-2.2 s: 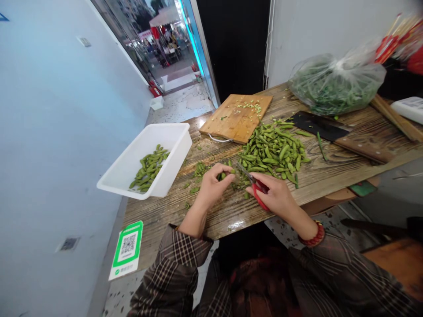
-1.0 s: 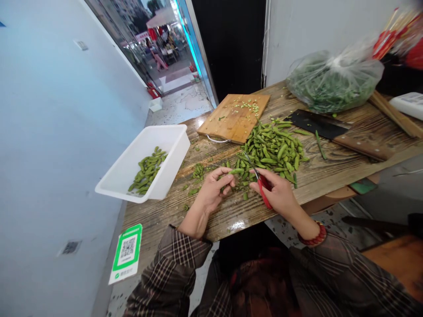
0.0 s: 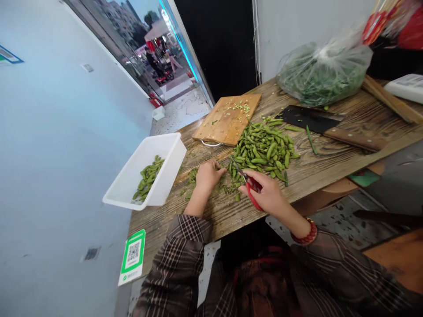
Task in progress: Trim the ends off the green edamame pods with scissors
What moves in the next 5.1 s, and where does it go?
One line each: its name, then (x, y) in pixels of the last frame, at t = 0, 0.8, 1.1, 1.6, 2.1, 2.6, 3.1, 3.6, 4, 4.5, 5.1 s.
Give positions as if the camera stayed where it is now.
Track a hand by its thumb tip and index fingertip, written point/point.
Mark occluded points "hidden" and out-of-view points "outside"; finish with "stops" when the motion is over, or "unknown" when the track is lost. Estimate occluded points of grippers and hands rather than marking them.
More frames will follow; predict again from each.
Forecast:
red-handled scissors: (248, 183) (241, 186) (240, 189) (239, 189) (243, 186) (241, 187) (241, 187) (241, 186) (242, 186) (242, 180) (265, 170)
green edamame pod: (220, 167) (218, 181) (216, 183) (214, 183) (214, 178) (221, 186) (221, 187) (218, 183) (213, 183) (221, 191) hidden
left hand: (224, 170)/(220, 171) (227, 182)/(229, 184) (229, 184)/(229, 181) (228, 184)/(227, 185) (216, 175)/(216, 176) (224, 176)/(223, 177) (224, 176)/(223, 180) (225, 177)/(223, 179) (221, 175)/(220, 177) (234, 187)/(232, 191) (152, 171)/(140, 159)
right hand: (240, 188)/(240, 174) (234, 197)/(234, 181) (236, 197)/(235, 182) (235, 198)/(234, 184) (237, 193)/(236, 179) (235, 196)/(235, 179) (236, 196)/(235, 181) (235, 194)/(236, 180) (237, 193)/(236, 181) (233, 187)/(232, 172) (254, 177)/(258, 158)

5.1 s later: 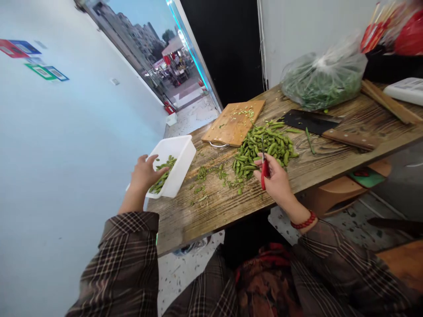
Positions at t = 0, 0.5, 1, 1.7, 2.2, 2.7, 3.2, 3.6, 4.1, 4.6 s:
red-handled scissors: (264, 166) (265, 163) (259, 167) (247, 181) (248, 182) (251, 178) (249, 180) (250, 180) (256, 173) (254, 175)
green edamame pod: hidden hidden (227, 169) (231, 176) (231, 177) (224, 170) (230, 174) (226, 172) (218, 171) hidden
left hand: (166, 167)/(157, 157) (249, 168)/(250, 166) (230, 172)/(229, 170) (239, 176)/(241, 175) (239, 177)/(240, 178) (223, 168)/(222, 168) (231, 173)/(230, 174) (228, 170)/(227, 173) (220, 166)/(221, 165) (232, 174)/(231, 173)
right hand: (254, 172)/(258, 155) (256, 170)/(260, 154) (252, 173)/(254, 159) (242, 190)/(241, 174) (247, 189)/(242, 175) (246, 184)/(245, 170) (244, 187)/(244, 173) (247, 187)/(244, 175) (250, 178)/(251, 167) (249, 180)/(249, 168)

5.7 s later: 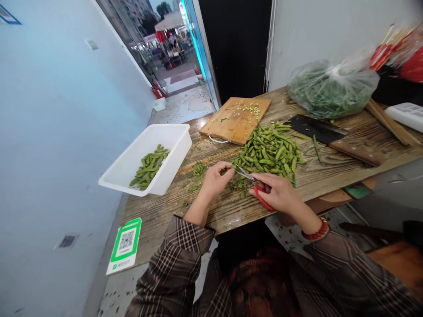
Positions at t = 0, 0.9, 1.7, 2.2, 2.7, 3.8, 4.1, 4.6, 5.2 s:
red-handled scissors: (255, 182) (255, 184) (258, 181) (257, 182) (255, 182) (268, 172) (259, 179) (255, 182) (254, 184)
green edamame pod: (229, 169) (233, 176) (233, 166) (238, 171) (234, 170) hidden hidden hidden hidden
green edamame pod: hidden hidden hidden hidden hidden (243, 171) (236, 171) (235, 172) (233, 176)
left hand: (234, 171)/(233, 171) (243, 178)/(241, 181) (232, 167)/(227, 166) (241, 172)/(233, 170) (238, 167)/(237, 169) (244, 174)/(247, 174) (236, 166)/(237, 169) (242, 172)/(243, 172) (243, 177)/(243, 180)
right hand: (251, 191)/(249, 177) (251, 191)/(248, 176) (251, 188)/(253, 173) (251, 190)/(252, 173) (252, 190)/(249, 176) (260, 178)/(259, 165) (253, 187)/(253, 172) (247, 188)/(245, 174) (252, 191)/(247, 178)

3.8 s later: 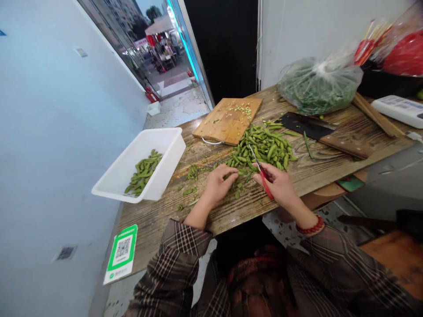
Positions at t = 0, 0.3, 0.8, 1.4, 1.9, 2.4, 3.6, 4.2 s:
red-handled scissors: (260, 172) (252, 179) (248, 182) (248, 184) (247, 183) (246, 180) stops
green edamame pod: (236, 173) (229, 172) (228, 174) (227, 177) (226, 180) (224, 169) (222, 169) (220, 176)
left hand: (238, 175)/(240, 174) (228, 167)/(230, 170) (235, 174)/(236, 174) (236, 178)/(236, 181) (238, 181)/(238, 182) (226, 170)/(222, 170) (223, 169)/(217, 166) (225, 170)/(223, 171)
right hand: (253, 178)/(252, 166) (246, 188)/(246, 173) (241, 189)/(239, 175) (246, 191)/(240, 179) (242, 191)/(239, 181) (240, 189)/(239, 174) stops

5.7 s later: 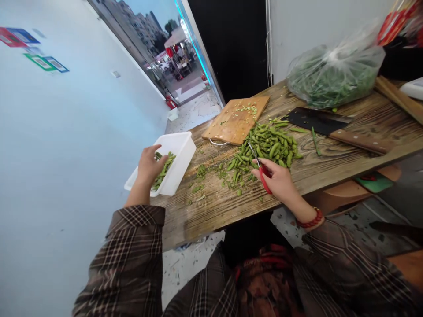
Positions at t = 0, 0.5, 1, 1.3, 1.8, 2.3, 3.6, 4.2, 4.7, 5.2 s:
red-handled scissors: (260, 166) (257, 168) (253, 173) (249, 176) (248, 181) (253, 175) (253, 173) (252, 173) (253, 174) (250, 176)
green edamame pod: hidden (232, 161) (228, 166) (232, 170) (230, 174) (227, 168) hidden hidden hidden hidden
green edamame pod: hidden hidden hidden hidden hidden hidden (225, 160) (232, 166) (234, 168) (231, 171)
right hand: (253, 172)/(253, 162) (250, 174)/(251, 163) (246, 179)/(248, 168) (244, 185)/(244, 170) (244, 188)/(242, 172) (247, 182)/(247, 168) (249, 180)/(248, 167) (247, 180)/(247, 166) (246, 181)/(247, 166) (247, 183)/(245, 169)

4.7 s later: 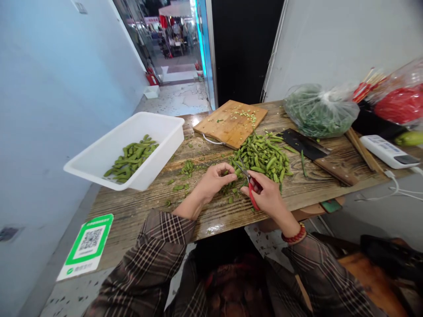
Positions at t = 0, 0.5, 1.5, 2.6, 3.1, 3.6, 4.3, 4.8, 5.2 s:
green edamame pod: (233, 173) (228, 176) (226, 177) (226, 168) hidden hidden hidden hidden hidden
green edamame pod: hidden hidden hidden hidden (224, 178) (225, 171) (225, 176) (223, 167) (227, 173)
left hand: (239, 176)/(234, 175) (238, 178)/(237, 180) (238, 183)/(238, 183) (225, 165)/(224, 166) (230, 180)/(223, 181) (230, 173)/(230, 175) (237, 181)/(236, 182) (229, 168)/(223, 168) (239, 177)/(231, 176)
right hand: (242, 189)/(244, 174) (242, 192)/(241, 176) (240, 194)/(238, 179) (243, 190)/(243, 175) (244, 188)/(245, 175) (241, 192)/(243, 175) (240, 196)/(240, 181) (241, 191)/(243, 176) (240, 193)/(242, 176)

